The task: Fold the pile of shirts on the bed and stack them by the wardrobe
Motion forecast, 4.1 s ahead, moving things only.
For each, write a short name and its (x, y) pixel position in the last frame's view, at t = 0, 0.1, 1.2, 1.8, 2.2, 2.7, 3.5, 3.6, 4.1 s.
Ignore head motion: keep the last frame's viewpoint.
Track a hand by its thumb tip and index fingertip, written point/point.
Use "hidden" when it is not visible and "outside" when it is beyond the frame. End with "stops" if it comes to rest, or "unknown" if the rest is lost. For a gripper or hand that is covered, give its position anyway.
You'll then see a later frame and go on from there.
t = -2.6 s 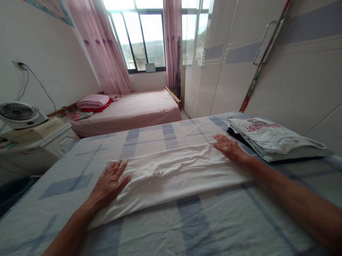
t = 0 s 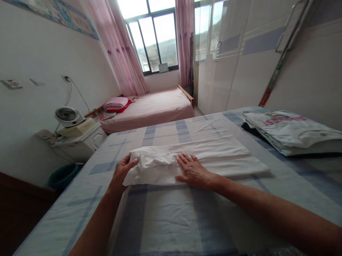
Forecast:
white shirt with blue bow print: (193, 160) (195, 157) (223, 157) (222, 155) (223, 154) (225, 152) (187, 115) (186, 114) (185, 150)
left hand: (141, 159)/(139, 155) (145, 153)/(142, 149) (215, 173)/(209, 155) (179, 160)/(190, 154) (194, 158)/(198, 157) (204, 148)/(204, 143) (176, 96)/(170, 97) (173, 106)/(169, 106) (174, 172)/(178, 172)
right hand: (175, 176)/(175, 159) (178, 170)/(177, 157) (239, 141)/(237, 130) (213, 170)/(205, 162) (199, 176)/(200, 155) (224, 143)/(214, 137) (205, 96)/(204, 96) (207, 102)/(204, 102) (214, 160)/(204, 161)

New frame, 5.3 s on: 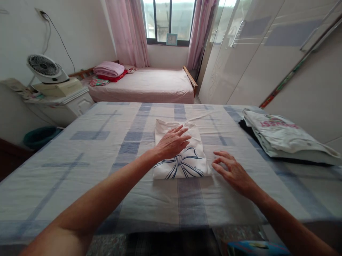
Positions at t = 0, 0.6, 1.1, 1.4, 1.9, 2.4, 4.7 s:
white shirt with blue bow print: (180, 151) (180, 151) (180, 151) (180, 151) (180, 151) (180, 151) (279, 128)
left hand: (187, 142)/(190, 138) (191, 139)/(189, 133) (177, 157)/(172, 142) (176, 155)/(168, 142) (167, 136)/(163, 126) (161, 128)/(164, 124) (169, 138)/(170, 139)
right hand: (213, 162)/(213, 166) (211, 173)/(211, 177) (191, 139)/(191, 128) (189, 132)/(190, 125) (188, 133)/(187, 126) (209, 132)/(209, 132) (322, 124)/(326, 125)

